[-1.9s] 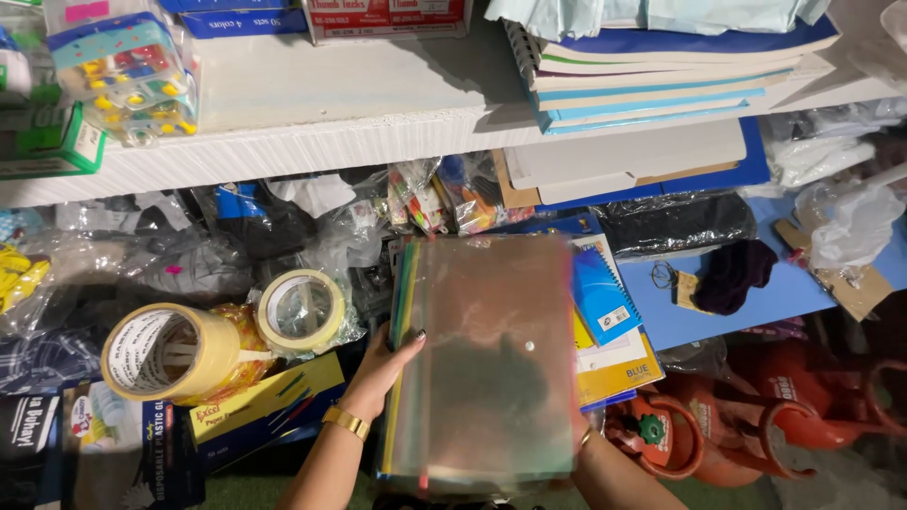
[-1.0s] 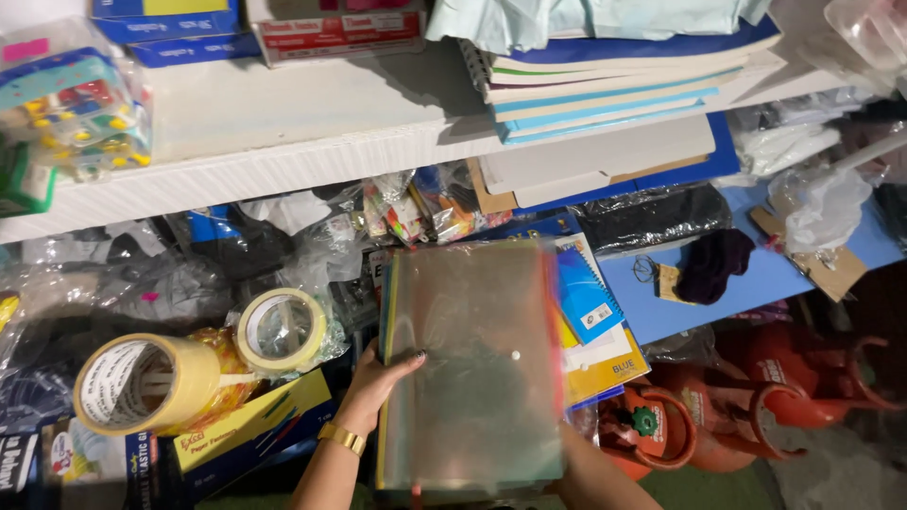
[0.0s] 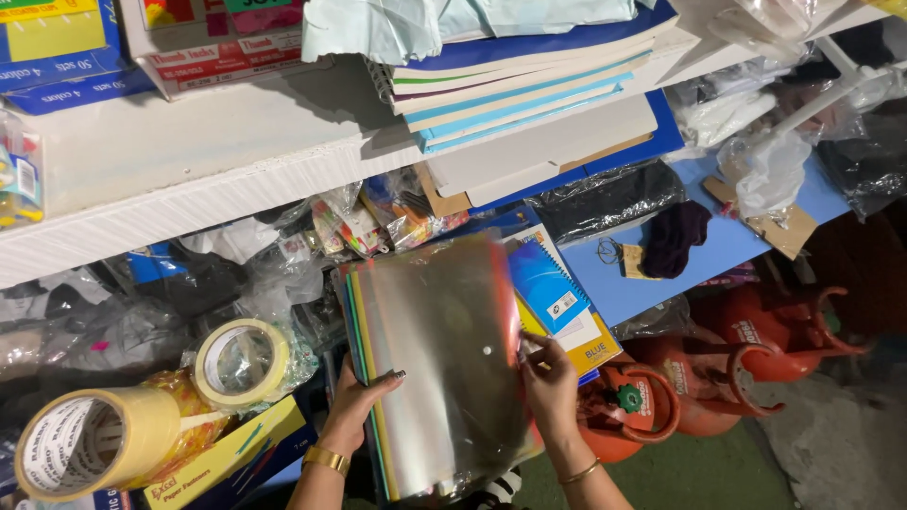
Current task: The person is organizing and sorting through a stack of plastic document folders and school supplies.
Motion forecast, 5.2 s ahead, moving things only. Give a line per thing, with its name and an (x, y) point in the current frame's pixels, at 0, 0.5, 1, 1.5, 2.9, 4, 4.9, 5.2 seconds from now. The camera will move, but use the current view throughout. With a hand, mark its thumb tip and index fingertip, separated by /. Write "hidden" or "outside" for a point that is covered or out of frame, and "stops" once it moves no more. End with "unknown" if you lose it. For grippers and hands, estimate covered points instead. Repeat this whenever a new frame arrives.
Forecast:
pack of translucent plastic document folders: (439, 368) (445, 370) (465, 362) (462, 350) (471, 347) (481, 343) (480, 354) (480, 351)
left hand: (396, 379)/(376, 349) (392, 384)/(373, 347) (406, 384)/(383, 345) (429, 369)/(399, 341) (437, 368)/(403, 341) (524, 346)/(535, 300) (522, 355)/(518, 334) (536, 353)/(542, 314)
right hand: (524, 355)/(529, 339) (550, 340)/(561, 325) (573, 325)/(584, 304) (548, 331)/(553, 333) (520, 335)/(538, 324) (573, 327)/(589, 306) (556, 283)/(563, 271) (534, 241)/(540, 239)

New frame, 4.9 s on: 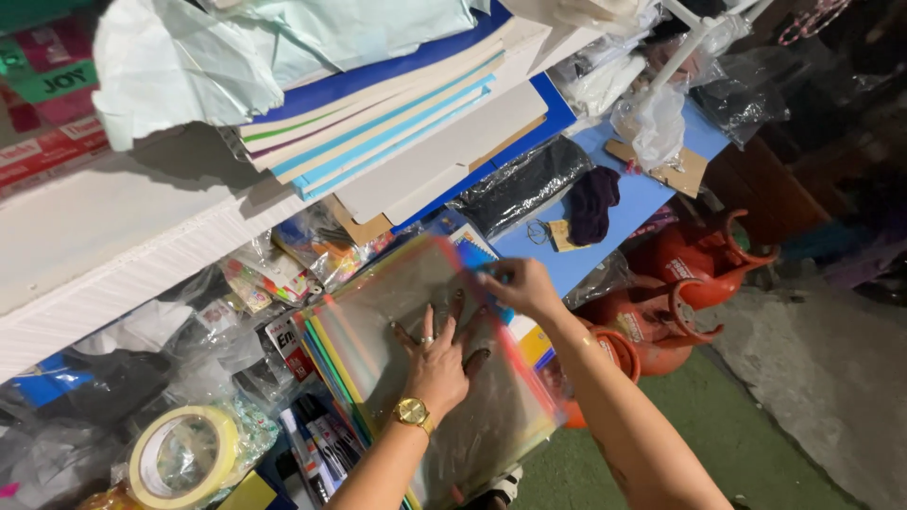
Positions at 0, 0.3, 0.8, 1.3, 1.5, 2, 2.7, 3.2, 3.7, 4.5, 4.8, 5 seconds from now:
pack of translucent plastic document folders: (429, 370) (427, 367) (425, 367) (421, 364) (420, 365) (418, 367) (431, 380) (391, 424) (360, 480) outside hidden outside
left hand: (471, 357)/(461, 338) (481, 353)/(477, 313) (476, 354)/(471, 316) (479, 347)/(470, 300) (480, 348)/(468, 298) (479, 347)/(463, 302) (457, 343)/(435, 298) (320, 433)/(288, 426) outside/(317, 508) outside unknown
right hand: (483, 279)/(487, 265) (451, 244)/(457, 240) (505, 329)/(512, 306) (540, 401)/(530, 376) (517, 368)/(520, 341) (497, 366)/(495, 338) (481, 354)/(498, 362) (459, 464)/(456, 452) (456, 477)/(446, 455) outside unknown

